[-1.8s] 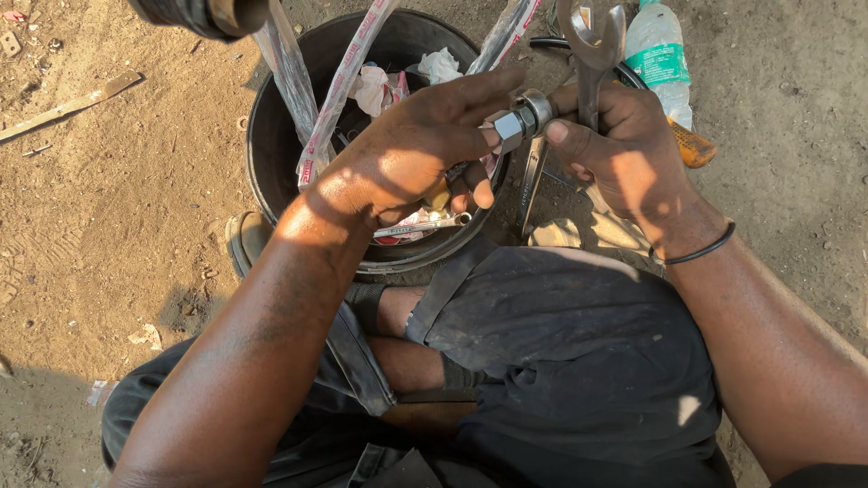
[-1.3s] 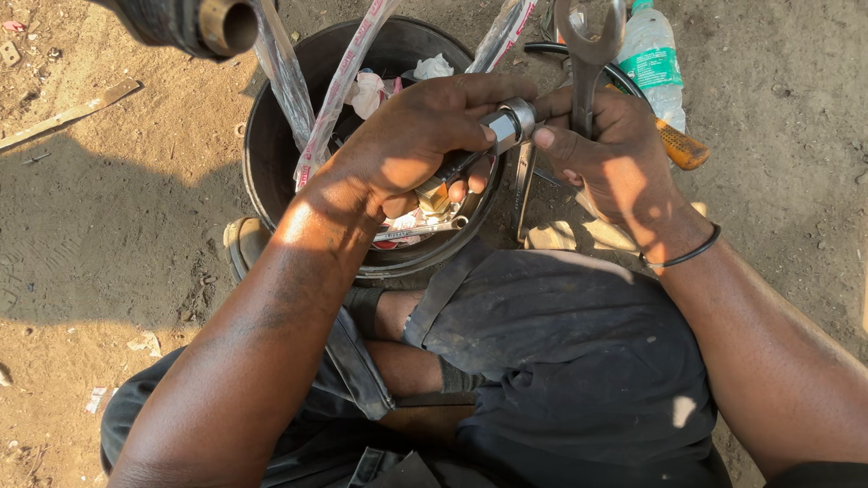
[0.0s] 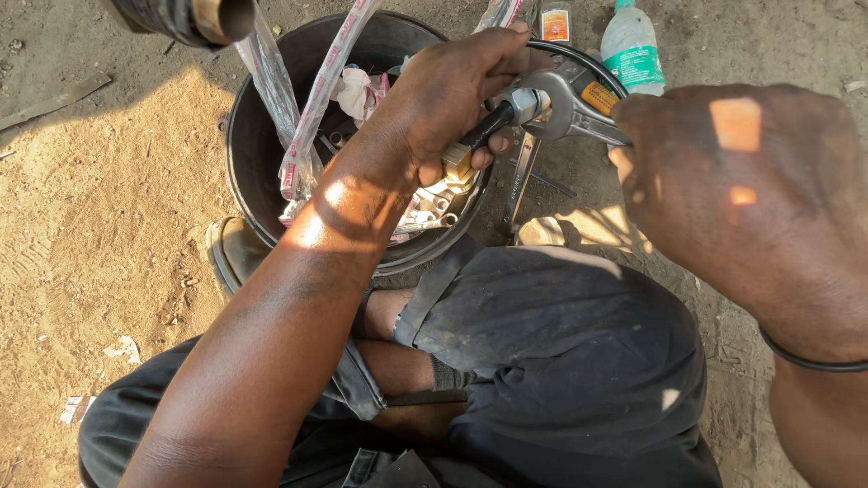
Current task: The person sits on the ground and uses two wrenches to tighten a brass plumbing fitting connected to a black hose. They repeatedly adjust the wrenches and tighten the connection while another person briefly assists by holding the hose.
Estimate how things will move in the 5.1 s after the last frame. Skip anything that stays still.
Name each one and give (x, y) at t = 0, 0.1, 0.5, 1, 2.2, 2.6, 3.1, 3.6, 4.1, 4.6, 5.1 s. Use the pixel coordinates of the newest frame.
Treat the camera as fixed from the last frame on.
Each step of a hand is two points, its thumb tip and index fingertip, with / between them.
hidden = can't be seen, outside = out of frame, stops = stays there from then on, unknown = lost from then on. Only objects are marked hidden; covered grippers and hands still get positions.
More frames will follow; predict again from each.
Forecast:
black hose with brass elbow fitting: (515, 107) (516, 106) (524, 107) (519, 101) (477, 71) (478, 62) (490, 71) (499, 100) stops
large steel open-end wrench: (624, 134) (615, 131) (607, 128) (591, 116) (539, 156) (521, 148) (591, 119) (544, 83) stops
slim steel wrench: (522, 174) (522, 174) (528, 174) (525, 169) (507, 159) (504, 158) (511, 151) (515, 173) stops
left hand: (512, 25)/(549, 69) (510, 27)/(547, 71) (539, 43)/(567, 63) (528, 41)/(560, 63) (486, 21)/(511, 41) (493, 14)/(508, 34) (478, 38)/(518, 36) (497, 91)/(532, 65) (505, 79)/(532, 67) (513, 83)/(532, 66) (498, 57)/(531, 68)
right hand: (640, 145)/(646, 134) (654, 133)/(647, 126) (678, 103)/(673, 100) (677, 95)/(676, 103) (572, 220)/(536, 185) (500, 181)/(525, 213) (552, 172)/(571, 186) (503, 127)/(497, 132) (504, 131)/(504, 133) (507, 133)/(503, 137) (510, 128)/(509, 131)

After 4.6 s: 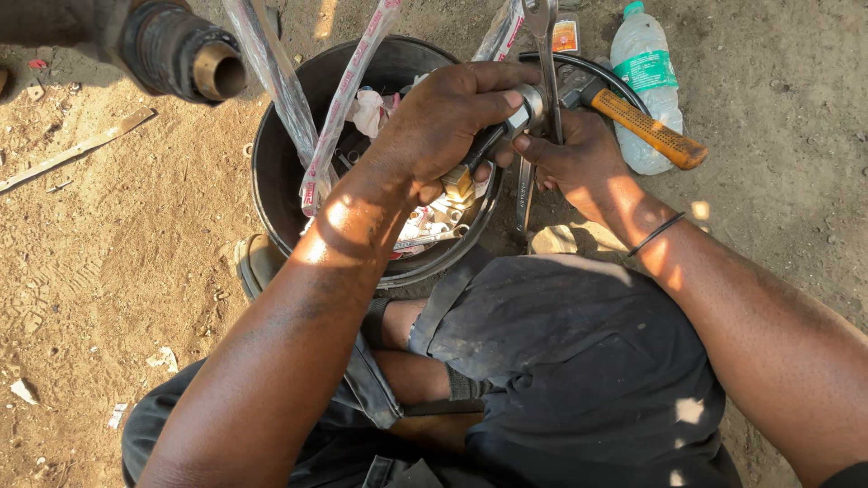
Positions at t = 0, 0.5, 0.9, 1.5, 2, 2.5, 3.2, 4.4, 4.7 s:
black hose with brass elbow fitting: (513, 118) (511, 115) (513, 116) (511, 122) (500, 116) (502, 113) (537, 71) (507, 72) (488, 45)
large steel open-end wrench: (551, 92) (552, 87) (627, 180) (617, 177) (593, 180) (581, 183) (559, 156) (571, 129) (548, 113)
slim steel wrench: (526, 186) (526, 182) (528, 178) (530, 180) (526, 178) (528, 175) (526, 135) (514, 130) (507, 115)
left hand: (519, 95)/(538, 77) (502, 72)/(537, 79) (508, 53)/(546, 84) (515, 59)/(547, 85) (507, 64)/(541, 87) (518, 64)/(547, 80) (552, 33)/(565, 47) outside/(540, 31) outside/(521, 3)
right hand: (518, 143)/(514, 146) (520, 137)/(520, 140) (644, 222)/(678, 240) (657, 212)/(673, 200) (641, 217)/(649, 212) (601, 213)/(595, 183) (550, 191)/(563, 168) (560, 150)/(585, 147) (540, 130)/(565, 145)

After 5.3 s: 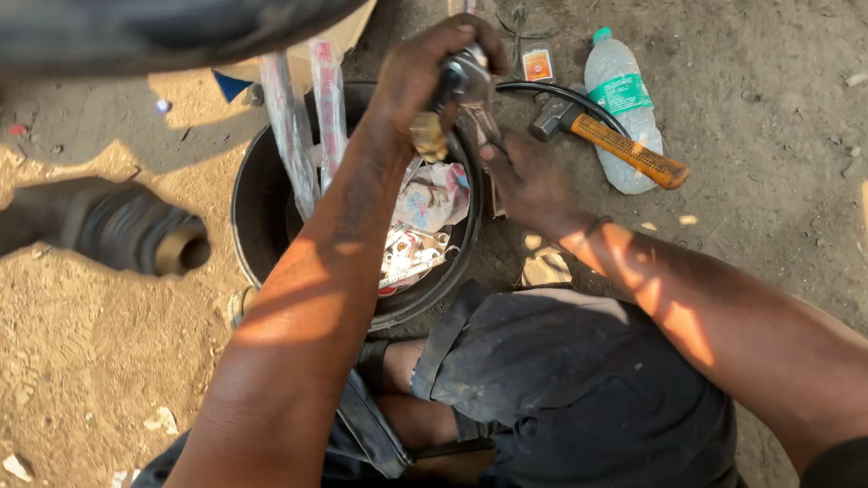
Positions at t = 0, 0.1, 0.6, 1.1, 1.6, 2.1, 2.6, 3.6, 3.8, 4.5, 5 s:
black hose with brass elbow fitting: (456, 76) (462, 84) (486, 83) (496, 95) (496, 98) (466, 95) (438, 76) (444, 83) (452, 88) (434, 83) (422, 78)
large steel open-end wrench: (490, 133) (503, 139) (595, 151) (609, 102) (596, 71) (554, 122) (534, 126) (544, 169) (583, 141) (541, 117) (477, 137)
left hand: (461, 31)/(488, 46) (469, 38)/(492, 53) (486, 42)/(515, 57) (485, 29)/(526, 57) (485, 32)/(525, 60) (460, 22)/(497, 59) (444, 22)/(461, 41) (418, 17)/(460, 52) (426, 25)/(470, 60) (408, 21)/(446, 41) (409, 17)/(437, 34)
right hand: (487, 151)/(496, 150) (498, 160)/(510, 161) (598, 176)/(637, 175) (667, 142)/(691, 114) (651, 75)/(702, 51) (561, 144)/(590, 139) (551, 158)/(577, 146) (552, 200)/(564, 203) (601, 170)/(630, 185) (557, 143)/(593, 148) (483, 161)/(502, 169)

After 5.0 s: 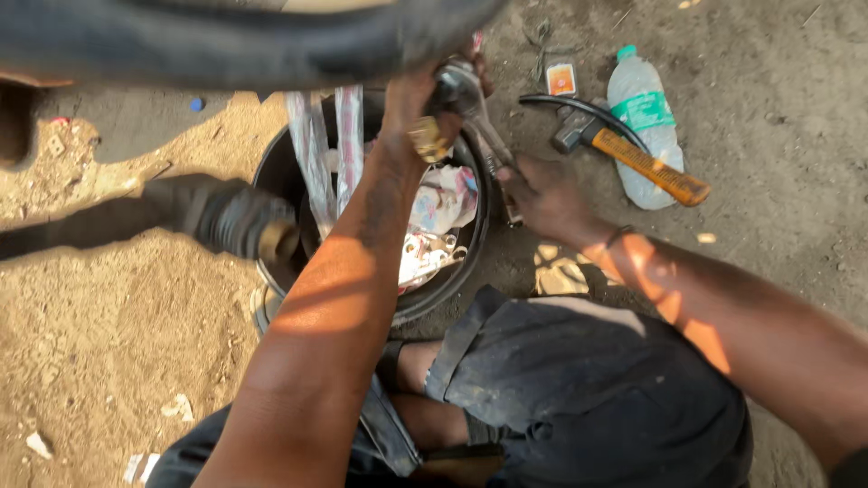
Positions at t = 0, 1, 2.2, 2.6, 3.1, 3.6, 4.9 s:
black hose with brass elbow fitting: (446, 88) (468, 99) (503, 167) (483, 160) (502, 138) (462, 126) (475, 121)
large steel open-end wrench: (496, 146) (567, 124) (587, 208) (575, 197) (546, 195) (555, 223) (565, 165)
slim steel wrench: (496, 168) (499, 166) (562, 231) (552, 220) (545, 203) (525, 213) (522, 197)
left hand: (437, 30)/(463, 46) (493, 68)/(498, 66) (496, 100)/(518, 129) (480, 107)/(502, 136) (502, 91)/(520, 114) (462, 68)/(474, 104) (484, 75)/(492, 86)
right hand: (501, 171)/(519, 179) (576, 152)/(620, 180) (613, 250)/(623, 244) (577, 218)/(595, 207) (549, 215)/(561, 229) (558, 238)/(573, 256) (571, 187)/(601, 205)

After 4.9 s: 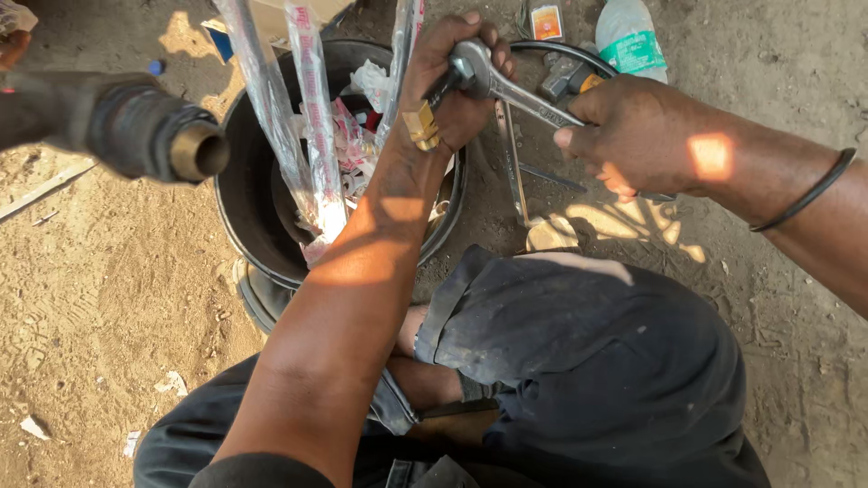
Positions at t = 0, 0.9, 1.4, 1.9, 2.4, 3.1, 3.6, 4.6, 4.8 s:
black hose with brass elbow fitting: (458, 70) (450, 80) (488, 77) (499, 40) (440, 28) (427, 73) (442, 82) (450, 87) (457, 87)
large steel open-end wrench: (553, 115) (576, 161) (595, 114) (578, 118) (509, 108) (478, 131) (499, 148) (525, 170) (564, 165)
slim steel wrench: (510, 152) (503, 154) (520, 161) (509, 130) (482, 122) (477, 143) (503, 165) stops
left hand: (465, 18)/(475, 30) (435, 19)/(460, 51) (470, 2)/(519, 48) outside outside (428, 14)/(433, 31) (442, 32)/(453, 46) (427, 33)/(460, 56) (440, 24)/(477, 53)
right hand: (561, 138)/(591, 156) (567, 187)/(593, 208) (598, 138)/(647, 164) (573, 148)/(601, 174) (505, 131)/(533, 144) (475, 161)/(485, 123) (489, 177)/(491, 166) (519, 195)/(539, 189) (556, 194)/(573, 187)

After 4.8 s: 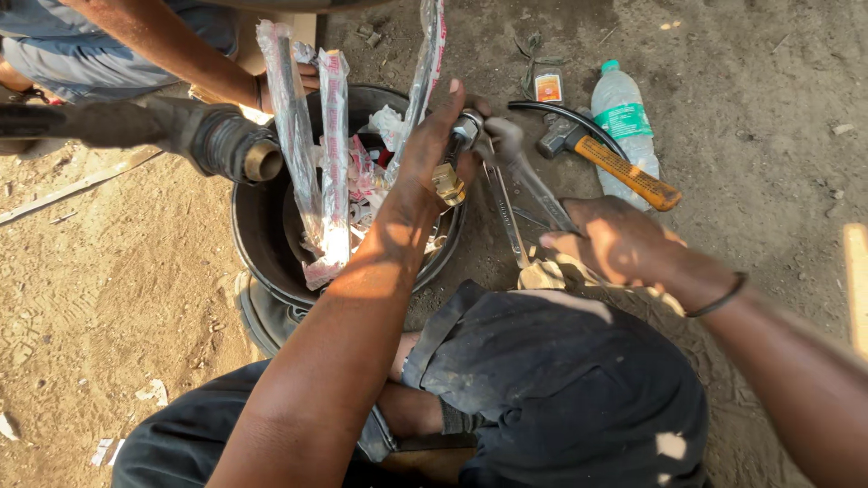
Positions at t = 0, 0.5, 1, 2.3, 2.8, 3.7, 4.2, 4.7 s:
black hose with brass elbow fitting: (462, 133) (476, 142) (458, 134) (575, 68) (582, 79) (580, 90) (583, 93) (590, 90)
large steel open-end wrench: (556, 211) (572, 196) (546, 195) (574, 144) (566, 133) (556, 142) (563, 153) (559, 145)
slim steel wrench: (502, 201) (512, 206) (506, 208) (585, 154) (580, 163) (569, 181) (576, 178) (576, 183)
left hand: (451, 78)/(483, 105) (479, 77)/(512, 120) (440, 81)/(473, 103) (588, 175)/(550, 162) (557, 178)/(547, 177) (544, 188)/(528, 188) (561, 192)/(553, 190) (551, 197)/(553, 206)
right hand: (547, 237)/(563, 232) (551, 222)/(596, 236) (545, 220)/(569, 220) (583, 48)/(586, 85) (625, 40)/(596, 76) (641, 69)/(598, 91) (633, 67)/(598, 94) (598, 53)/(595, 91)

